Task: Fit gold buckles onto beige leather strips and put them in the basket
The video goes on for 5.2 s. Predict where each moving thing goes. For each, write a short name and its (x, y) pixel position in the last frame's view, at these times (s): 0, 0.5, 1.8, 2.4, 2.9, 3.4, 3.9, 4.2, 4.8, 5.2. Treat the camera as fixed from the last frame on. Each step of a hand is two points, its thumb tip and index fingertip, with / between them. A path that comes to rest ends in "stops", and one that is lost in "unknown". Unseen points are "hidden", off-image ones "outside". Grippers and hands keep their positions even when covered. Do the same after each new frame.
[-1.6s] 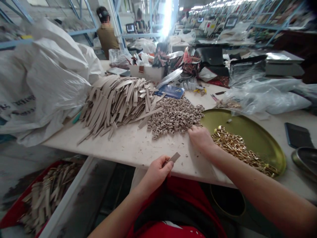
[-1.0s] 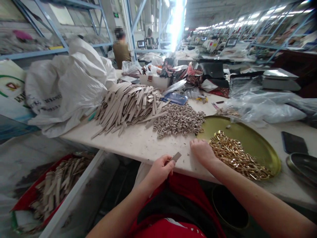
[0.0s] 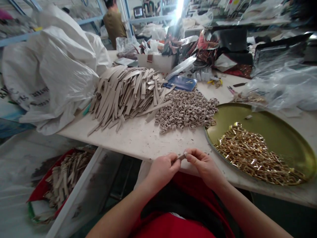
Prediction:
beige leather strip with gold buckle: (180, 157) (183, 156) (185, 184) (185, 174) (189, 182) (190, 193) (186, 192) (185, 179) (167, 148) (166, 149)
small beige leather loop: (185, 155) (185, 154) (189, 187) (185, 175) (190, 185) (190, 199) (188, 195) (186, 181) (174, 147) (181, 148)
beige leather strip: hidden hidden hidden hidden hidden hidden hidden hidden (158, 106) (175, 141)
left hand: (179, 161)/(176, 169) (184, 160)/(185, 163) (193, 193)/(189, 184) (187, 176)/(187, 174) (190, 184)/(186, 194) (192, 199)/(185, 205) (190, 198)/(183, 202) (187, 184)/(184, 193) (152, 117)/(152, 117) (166, 156)/(160, 158)
right hand: (186, 156)/(186, 156) (188, 156)/(186, 154) (190, 180)/(190, 176) (188, 174)/(187, 175) (191, 182)/(191, 182) (192, 195)/(192, 192) (192, 189)/(192, 189) (191, 178)/(189, 181) (183, 146)/(181, 144) (198, 140)/(192, 136)

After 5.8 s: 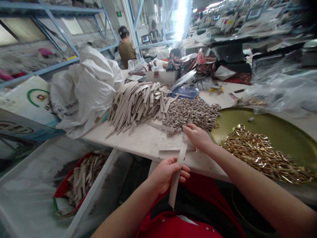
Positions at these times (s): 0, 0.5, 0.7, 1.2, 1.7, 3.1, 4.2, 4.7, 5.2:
beige leather strip: (177, 173) (178, 153) (183, 146) (186, 161) (190, 163) (188, 150) (201, 178) (199, 171) (196, 152)
small beige leather loop: hidden (194, 131) (193, 135) (192, 159) hidden hidden hidden hidden hidden
gold buckle: hidden hidden hidden hidden hidden (194, 144) (194, 173) (192, 165) (188, 154)
left hand: (184, 167)/(185, 164) (180, 155)/(183, 154) (182, 148)/(184, 154) (186, 165)/(184, 173) (191, 165)/(190, 172) (189, 151)/(191, 157) (199, 179)/(195, 181) (198, 171)/(193, 174) (191, 158)/(187, 161)
right hand: (188, 133)/(183, 129) (195, 134)/(193, 133) (194, 134)/(190, 135) (194, 157)/(191, 157) (206, 155)/(207, 153) (197, 145)/(196, 145) (201, 178)/(199, 178) (199, 170)/(197, 173) (191, 154)/(194, 157)

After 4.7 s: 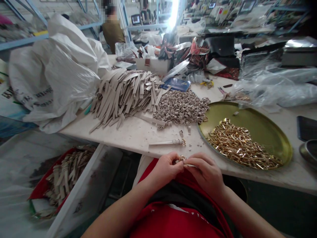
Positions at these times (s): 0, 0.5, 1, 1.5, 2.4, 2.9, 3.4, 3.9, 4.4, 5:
beige leather strip: (187, 165) (185, 146) (181, 144) (173, 139) (178, 153) (177, 156) (176, 154) (180, 161) (181, 172) (183, 186)
gold buckle: (181, 159) (177, 148) (172, 148) hidden hidden (171, 153) (178, 149) (184, 155) (196, 170) (196, 184)
small beige leather loop: (181, 133) (181, 133) (181, 133) (181, 132) (183, 149) (182, 150) (178, 153) (182, 160) (182, 171) (184, 185)
left hand: (186, 165)/(181, 168) (180, 152)/(176, 155) (177, 148)/(173, 154) (172, 143)/(174, 140) (176, 157)/(177, 164) (176, 159)/(180, 150) (177, 151)/(172, 150) (182, 158)/(176, 159) (186, 180)/(183, 175) (186, 187)/(189, 183)
right hand: (187, 164)/(185, 167) (180, 148)/(183, 151) (177, 144)/(179, 147) (182, 131)/(181, 135) (182, 153)/(176, 156) (182, 153)/(181, 154) (179, 149)/(176, 152) (182, 158)/(183, 160) (183, 171)/(186, 170) (187, 184)/(188, 187)

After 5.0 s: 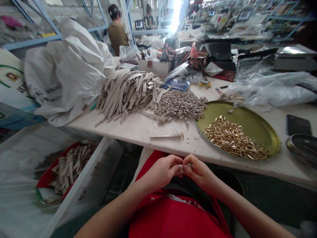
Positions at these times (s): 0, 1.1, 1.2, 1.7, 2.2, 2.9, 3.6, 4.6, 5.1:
beige leather strip: (181, 168) (180, 156) (181, 157) (180, 165) (181, 167) (180, 156) (181, 153) (175, 137) (162, 135)
gold buckle: (192, 166) (190, 154) (191, 155) (191, 164) (189, 167) (189, 158) (190, 155) hidden hidden
small beige leather loop: (181, 169) (179, 155) (180, 156) (180, 165) (181, 167) (180, 155) (180, 152) (173, 139) (170, 133)
left hand: (183, 168)/(186, 167) (179, 159)/(187, 152) (180, 160)/(186, 154) (183, 166)/(177, 175) (179, 167)/(177, 177) (180, 157)/(179, 166) (180, 154)/(178, 161) (177, 139)/(173, 143) (154, 115)/(155, 116)
right hand: (184, 166)/(185, 169) (183, 151)/(183, 153) (183, 152)/(183, 155) (183, 163)/(184, 164) (183, 167)/(184, 168) (183, 157)/(180, 153) (184, 152)/(184, 154) (179, 133)/(175, 136) (176, 128)/(174, 128)

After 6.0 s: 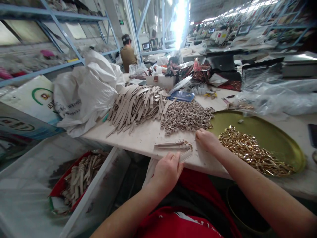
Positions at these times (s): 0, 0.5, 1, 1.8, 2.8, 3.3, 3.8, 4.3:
beige leather strip: (183, 157) (185, 153) (184, 149) (188, 156) (192, 158) (188, 147) (190, 146) (190, 155)
small beige leather loop: (196, 135) (192, 150) (190, 149) (192, 154) (187, 162) (186, 156) (186, 151) (185, 160)
gold buckle: hidden hidden hidden hidden hidden (228, 129) (214, 132) (193, 160)
left hand: (183, 163)/(180, 154) (183, 156)/(184, 165) (184, 151)/(186, 158) (190, 158)/(189, 167) (190, 162)/(189, 154) (186, 147)/(187, 154) (191, 149)/(191, 154) (190, 162)/(190, 162)
right hand: (198, 136)/(197, 138) (192, 150)/(191, 151) (190, 145)/(189, 143) (192, 148)/(189, 143) (193, 160)/(189, 160) (227, 131)/(225, 131) (216, 133)/(219, 136) (195, 160)/(195, 161)

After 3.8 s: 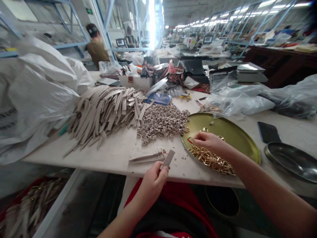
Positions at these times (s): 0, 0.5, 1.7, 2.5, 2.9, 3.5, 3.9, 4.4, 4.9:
beige leather strip: (167, 161) (167, 177) (169, 173) (159, 160) (160, 170) (161, 179) (163, 178) (164, 181) (163, 179)
small beige leather loop: (163, 167) (162, 183) hidden hidden hidden hidden hidden hidden hidden
gold buckle: (190, 140) (170, 183) (161, 171) hidden hidden hidden hidden hidden hidden
small beige leather loop: hidden hidden hidden (171, 138) (171, 167) (166, 184) (167, 177) (168, 180) (165, 178)
left hand: (168, 167)/(168, 173) (166, 187)/(167, 184) (165, 174)/(163, 181) (159, 163)/(159, 167) (161, 174)/(161, 177) (164, 184)/(165, 182) (161, 184)/(162, 192) (161, 185)/(163, 194) (163, 181)/(162, 190)
right hand: (192, 142)/(195, 145) (171, 184)/(172, 184) (166, 173)/(167, 176) (170, 141)/(170, 141) (165, 174)/(173, 173) (166, 187)/(169, 189) (169, 177)/(170, 178) (168, 180)/(170, 182) (166, 180)/(168, 177)

